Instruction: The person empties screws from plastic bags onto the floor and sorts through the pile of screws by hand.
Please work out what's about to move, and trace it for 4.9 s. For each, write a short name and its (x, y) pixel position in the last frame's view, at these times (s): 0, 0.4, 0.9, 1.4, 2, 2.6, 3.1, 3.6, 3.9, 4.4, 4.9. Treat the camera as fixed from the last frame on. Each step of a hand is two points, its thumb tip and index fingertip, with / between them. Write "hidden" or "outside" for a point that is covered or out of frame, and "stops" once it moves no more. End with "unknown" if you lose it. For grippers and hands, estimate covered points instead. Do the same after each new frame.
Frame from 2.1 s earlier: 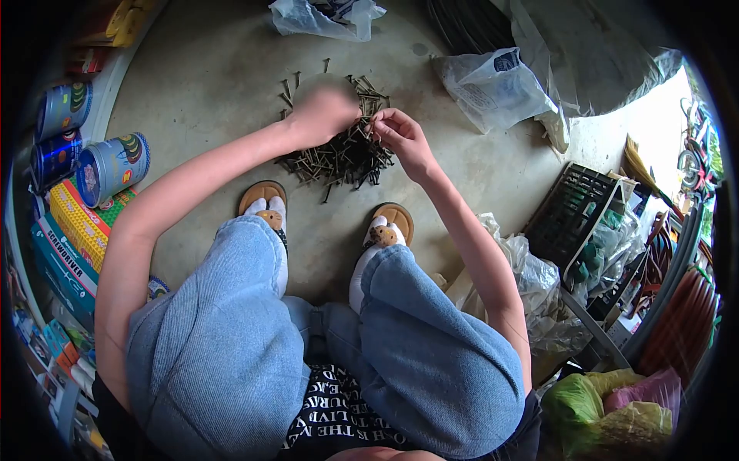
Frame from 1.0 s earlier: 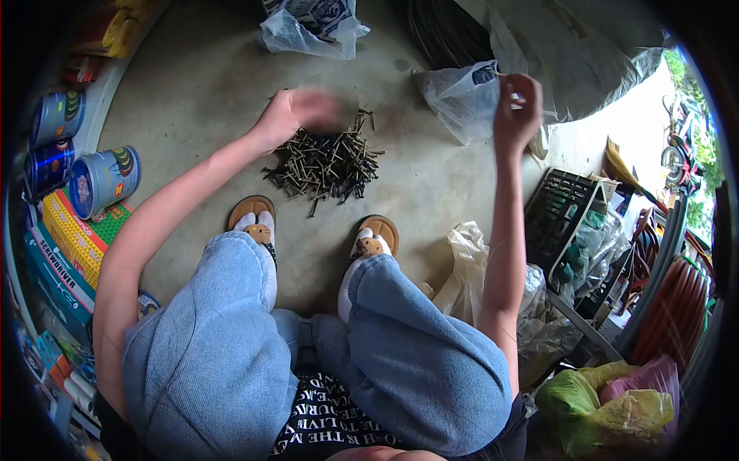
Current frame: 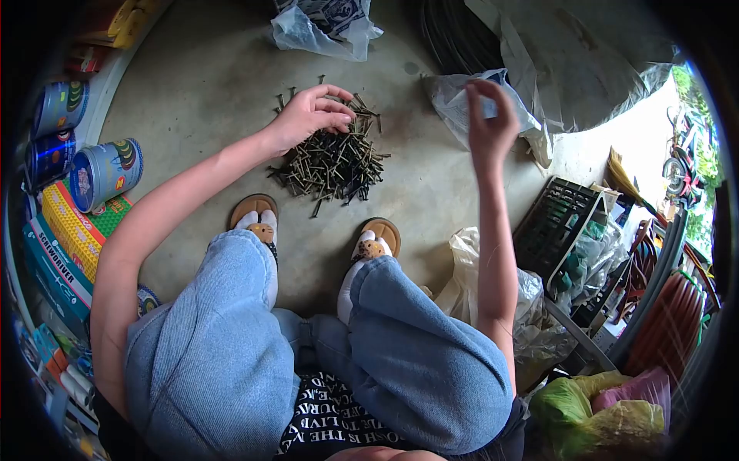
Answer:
pile of dark and brass screws: (331, 157) (331, 157) (333, 150) (335, 156) (352, 153) (345, 158) stops
few brass screws: hidden hidden hidden hidden hidden hidden (364, 137) (358, 131) (379, 130) (371, 141) hidden
left hand: (346, 117)/(352, 98) (317, 117)/(319, 104) (305, 149)/(311, 115) (317, 148)/(324, 148) (310, 156)/(317, 155) (332, 124)/(342, 116) (335, 121)/(348, 112) (333, 124)/(347, 110) (339, 129)/(350, 118) (346, 19)/(351, 12) (313, 85)/(321, 74)
right hand: (465, 88)/(469, 83) (473, 94)/(477, 84) (358, 165)/(365, 149) (351, 161)/(352, 147) (345, 151)/(344, 143) (361, 131)/(350, 136) (369, 125)/(348, 134) (359, 134)/(351, 133) (356, 138)/(352, 131) (373, 126)/(357, 129) (374, 129)/(367, 126)

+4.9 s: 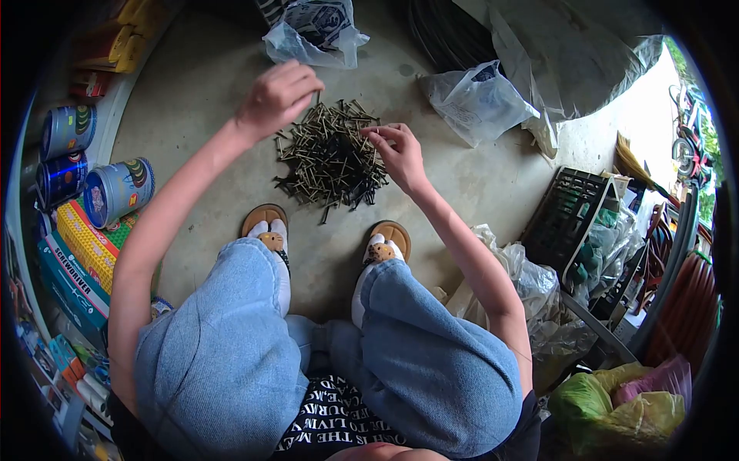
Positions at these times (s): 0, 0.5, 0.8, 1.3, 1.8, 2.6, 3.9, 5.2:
few brass screws: hidden hidden hidden hidden hidden (350, 152) (480, 77) hidden
left hand: (309, 96)/(315, 84) (290, 132)/(293, 122) (291, 139)/(294, 129) (287, 136)/(288, 128) (283, 128)/(282, 122) (321, 131)/(319, 130) (295, 113)/(307, 120) (290, 104)/(290, 114)
right hand: (373, 133)/(367, 130) (370, 140)/(368, 120) (373, 142)/(367, 121) (369, 147)/(364, 129) (373, 149)/(360, 132) (375, 128)/(348, 135) (492, 80)/(482, 67) (444, 76)/(452, 77)

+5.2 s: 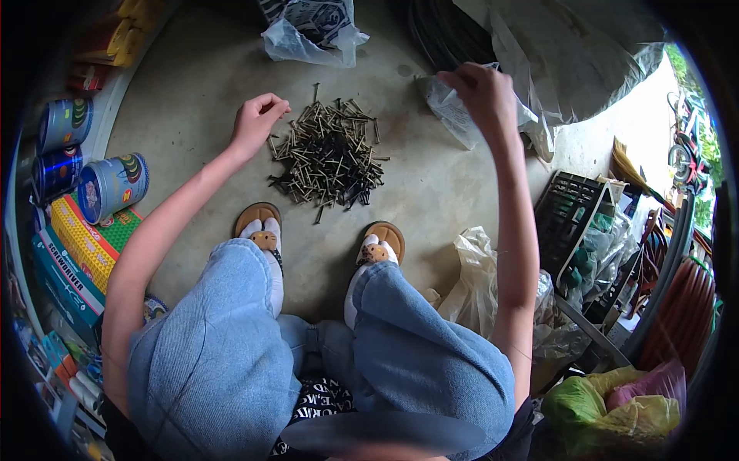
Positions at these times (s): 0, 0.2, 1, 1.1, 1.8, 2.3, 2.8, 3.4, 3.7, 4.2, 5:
left hand: (286, 102)/(287, 112) (296, 108)/(293, 120) (302, 188)/(301, 130) (307, 189)/(305, 131) (322, 187)/(327, 140) (319, 188)/(331, 145) (318, 185)/(324, 149) (311, 167)/(312, 148) (287, 156)/(294, 135) (316, 170)/(312, 105) (321, 180)/(326, 135)
right hand: (443, 77)/(451, 79) (392, 111)/(397, 111) (347, 186)/(351, 139) (342, 184)/(349, 136) (327, 192)/(333, 141) (334, 183)/(341, 133) (331, 183)/(329, 138) (344, 157)/(343, 123) (367, 152)/(356, 130) (332, 176)/(330, 111) (335, 174)/(336, 138)

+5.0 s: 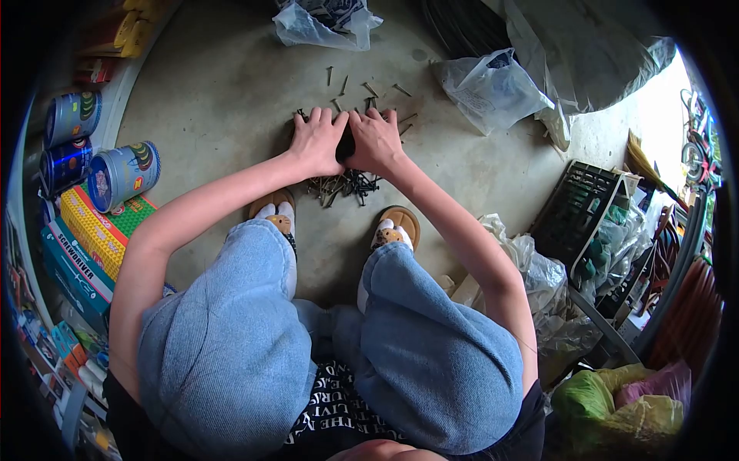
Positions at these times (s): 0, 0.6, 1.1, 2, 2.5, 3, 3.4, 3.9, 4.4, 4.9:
left hand: (336, 164)/(340, 119) (336, 160)/(339, 127) (317, 111)/(332, 94) (300, 77)/(335, 64) (308, 118)/(338, 103) (264, 100)/(257, 86) (308, 121)/(312, 110) (311, 115)/(315, 105) (327, 111)/(337, 105) (349, 128)/(358, 123)
right hand: (349, 158)/(351, 121) (351, 156)/(353, 131) (371, 119)/(374, 117) (412, 118)/(414, 103) (370, 140)/(366, 109) (400, 142)/(405, 142) (374, 142)/(378, 127) (367, 150)/(371, 132) (379, 126)/(377, 117) (368, 130)/(366, 114)

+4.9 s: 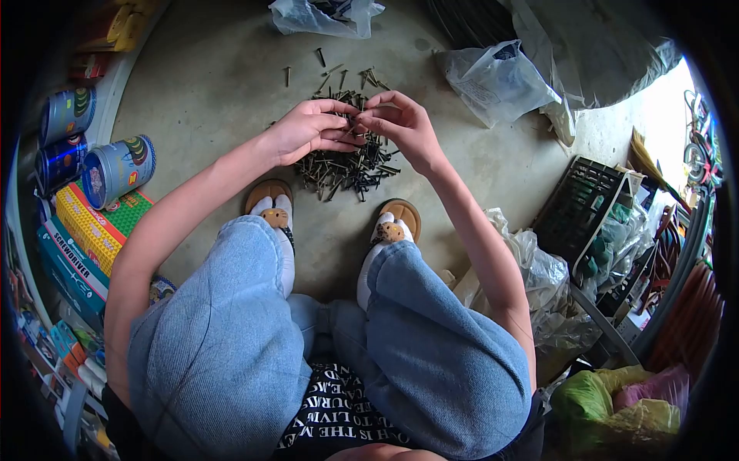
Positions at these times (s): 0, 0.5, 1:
left hand: (348, 119)/(358, 114) (346, 136)/(353, 116) (330, 127)/(336, 122)
right hand: (368, 120)/(366, 104) (349, 131)/(352, 123) (367, 41)/(369, 29)

